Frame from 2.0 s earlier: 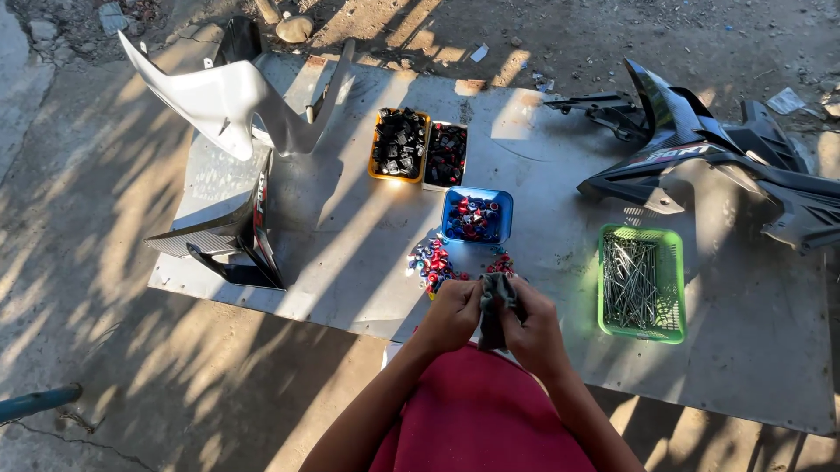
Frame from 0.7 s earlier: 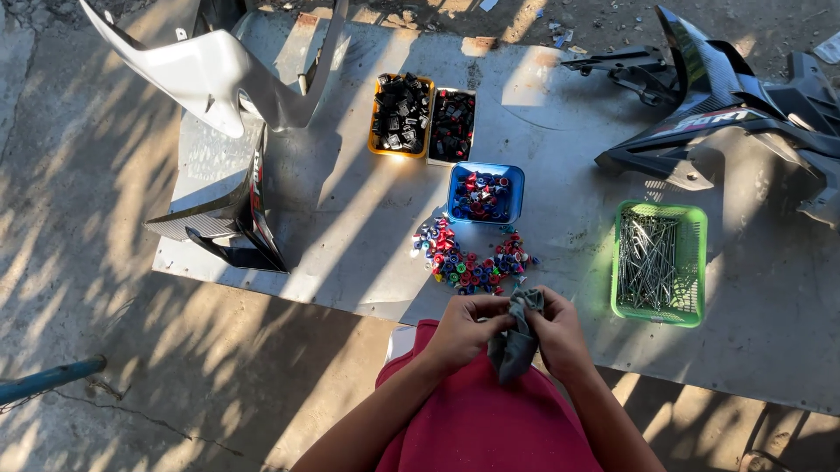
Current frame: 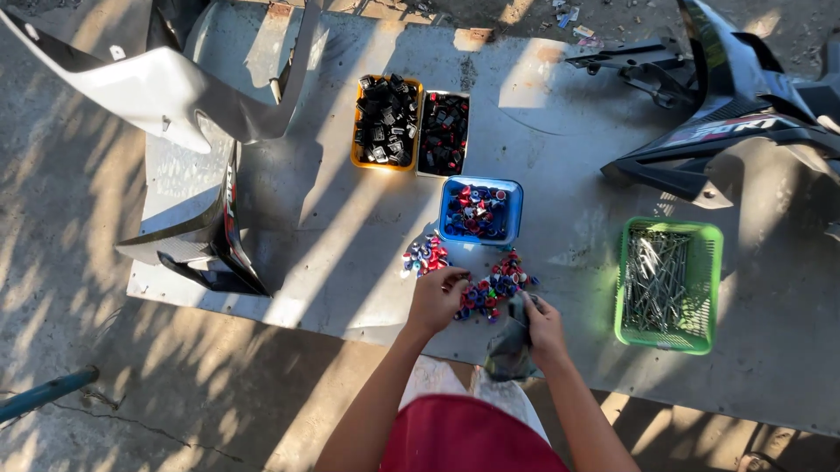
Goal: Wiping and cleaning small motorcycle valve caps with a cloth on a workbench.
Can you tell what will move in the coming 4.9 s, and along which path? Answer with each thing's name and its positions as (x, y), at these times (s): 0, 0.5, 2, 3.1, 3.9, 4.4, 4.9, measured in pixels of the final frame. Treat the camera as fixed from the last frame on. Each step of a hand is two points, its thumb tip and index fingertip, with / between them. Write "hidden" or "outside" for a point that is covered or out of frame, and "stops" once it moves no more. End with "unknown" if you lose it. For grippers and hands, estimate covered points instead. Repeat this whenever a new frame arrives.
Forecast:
grey-green cloth: (509, 346) (501, 324) (527, 350) (519, 392) (549, 384) (521, 394) (526, 408)
red valve cap: hidden hidden (478, 330) hidden (535, 382) (514, 344) hidden
left hand: (467, 282)/(468, 274) (461, 259)/(458, 256) (489, 347)/(485, 323) (507, 345)/(506, 332) (530, 367)/(543, 360) (516, 346)/(522, 341) (524, 363)/(528, 372)
right hand: (526, 295)/(517, 300) (521, 298)/(516, 296) (539, 348)/(537, 339) (521, 345)/(523, 366) (587, 338)/(579, 339) (530, 370)/(522, 373) (530, 373)/(541, 373)

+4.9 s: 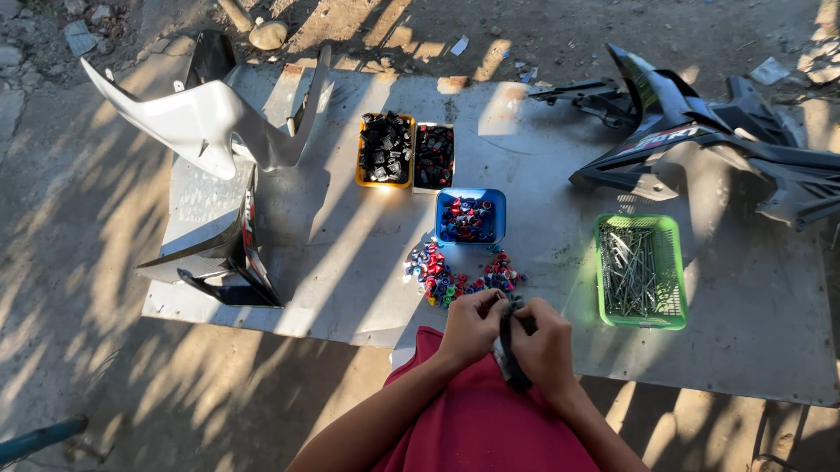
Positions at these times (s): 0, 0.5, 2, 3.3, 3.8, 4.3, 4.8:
grey-green cloth: (509, 344) (501, 330) (490, 295) (514, 292) (509, 295) (508, 286) (489, 307)
left hand: (503, 303)/(507, 311) (455, 253)/(451, 258) (481, 289)/(487, 303) (509, 253)/(517, 277) (503, 278)/(518, 267) (496, 266)/(497, 281) (466, 252)/(455, 266)
right hand: (510, 320)/(518, 319) (524, 307)/(522, 304) (493, 300)/(495, 293) (520, 281)/(520, 267) (516, 272)/(506, 267) (523, 271)/(517, 254) (485, 295)/(475, 287)

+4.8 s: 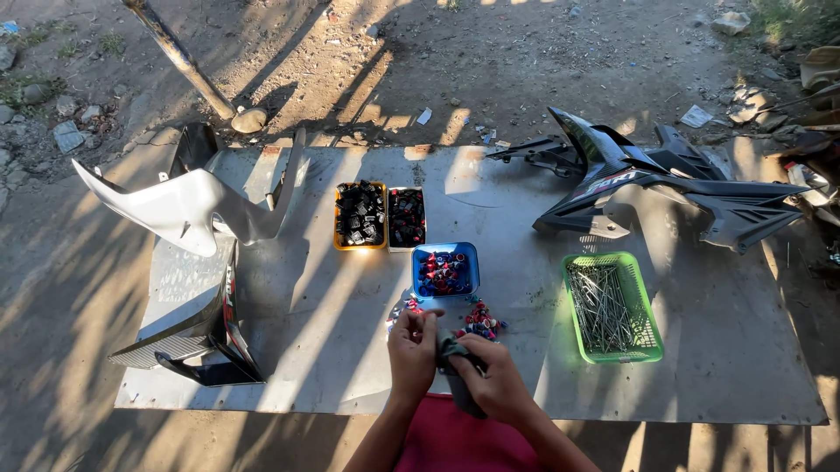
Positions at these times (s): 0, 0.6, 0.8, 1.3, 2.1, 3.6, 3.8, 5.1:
grey-green cloth: (459, 374) (465, 345) (476, 367) (464, 354) (469, 365) (454, 373) (475, 389) (487, 403)
red valve cap: (420, 319) (427, 327) (429, 330) (434, 335) hidden hidden hidden hidden
left hand: (435, 320)/(426, 335) (454, 340)/(463, 313) (462, 346)/(475, 340) (431, 338)/(445, 335) (456, 330)/(453, 318) (440, 346)/(442, 362) (427, 338)/(429, 331) (481, 366)/(479, 334)
right hand: (454, 362)/(445, 355) (465, 336)/(464, 333) (472, 336)/(470, 335) (467, 339)/(460, 336) (485, 344)/(481, 344) (468, 376)/(460, 364) (471, 366)/(456, 357) (489, 357)/(478, 345)

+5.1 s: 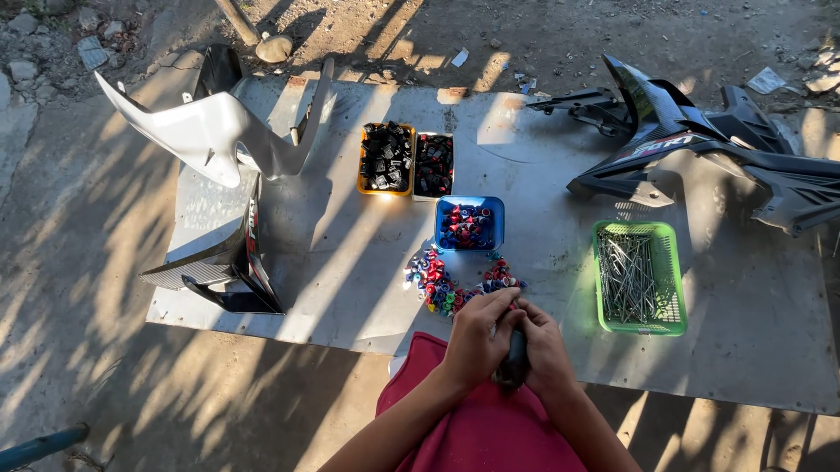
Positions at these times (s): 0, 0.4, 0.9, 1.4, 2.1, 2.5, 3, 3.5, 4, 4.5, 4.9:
grey-green cloth: (512, 354) (506, 346) (515, 333) (515, 320) (507, 338) (482, 321) (486, 313) (494, 319) (495, 322) (507, 302) (482, 306)
red valve cap: hidden (507, 293) (468, 281) (461, 276) (453, 271) hidden hidden hidden hidden hidden hidden
blue valve cap: hidden hidden hidden hidden hidden hidden (459, 283) (483, 301) (491, 283) hidden hidden
left hand: (515, 318)/(517, 288) (514, 304)/(503, 289) (473, 294)/(470, 273) (494, 316)/(497, 299) (465, 273)/(463, 274) (459, 256)/(446, 241) (469, 285)/(463, 279) (481, 306)/(484, 299) (490, 291)/(489, 273) (495, 298)/(504, 286) (486, 319)/(488, 299)
right hand: (518, 312)/(508, 300) (515, 304)/(506, 291) (529, 314)/(520, 298) (525, 303)/(518, 297) (521, 311)/(514, 306) (499, 289)/(494, 293) (505, 308)/(510, 292) (501, 299)/(496, 282) (507, 295)/(499, 285) (513, 298)/(510, 285) (491, 313)/(484, 300)

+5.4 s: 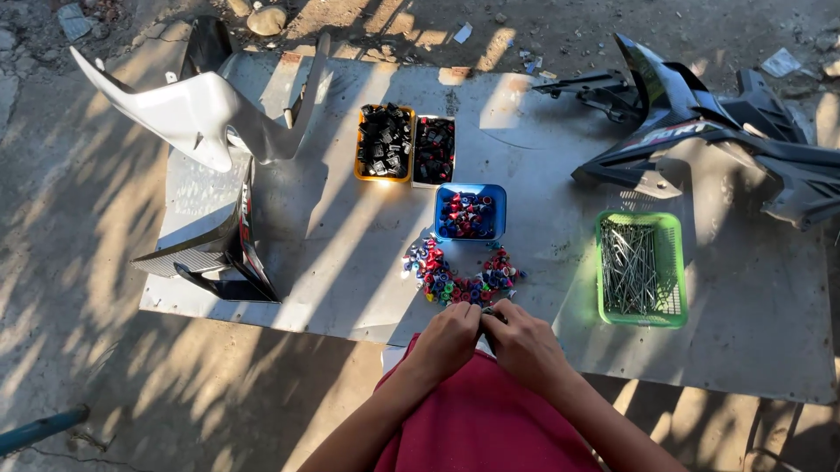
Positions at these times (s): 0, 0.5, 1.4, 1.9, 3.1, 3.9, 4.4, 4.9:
grey-green cloth: (488, 328) (509, 348) (484, 318) (502, 317) (524, 298) (523, 309) (521, 302) (511, 298)
left hand: (475, 325)/(475, 325) (476, 281)/(471, 276) (479, 284)/(471, 282) (495, 294)/(499, 290) (498, 312)/(503, 293) (492, 288)/(502, 282) (504, 307)/(496, 275) (497, 294)/(510, 293)
right hand: (493, 331)/(489, 323) (511, 306)/(501, 301) (501, 296)/(498, 296) (507, 297)/(505, 298) (511, 288)/(514, 276) (517, 304)/(521, 294) (520, 295)/(523, 289) (513, 295)/(514, 283)

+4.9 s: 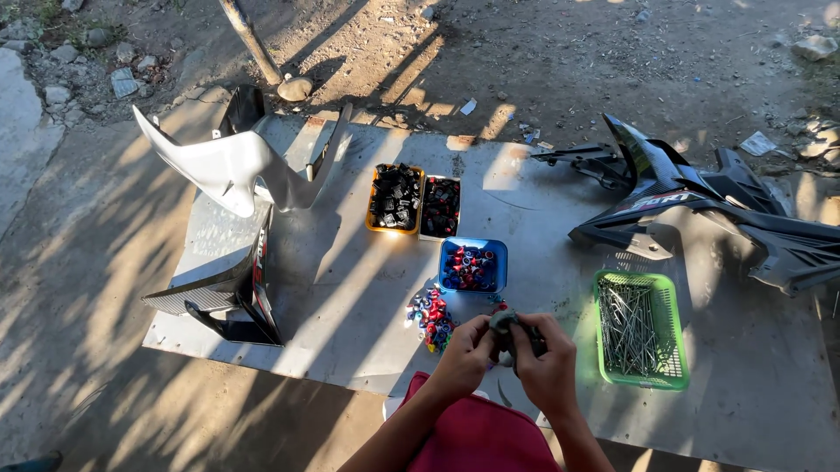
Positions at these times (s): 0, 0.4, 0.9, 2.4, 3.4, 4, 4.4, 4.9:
grey-green cloth: (511, 334) (514, 340) (507, 348) (511, 348) (491, 376) (500, 351) (479, 350) (510, 335)
silver valve cap: hidden hidden (484, 328) hidden (457, 255) hidden hidden hidden
small metallic valve cap: hidden hidden hidden hidden hidden (478, 314) (484, 311) (496, 306)
left hand: (499, 330)/(510, 331) (493, 330)/(498, 331) (483, 321)/(493, 321) (504, 356)/(498, 350) (474, 291)/(459, 285) (479, 318)/(480, 316) (463, 324)/(472, 313) (494, 315)/(497, 312)
right hand: (513, 331)/(513, 320) (516, 334)/(512, 322) (500, 346)/(501, 336) (512, 355)/(506, 343) (512, 354)/(513, 356) (512, 333)/(512, 332) (487, 336)/(479, 333) (499, 325)/(504, 317)

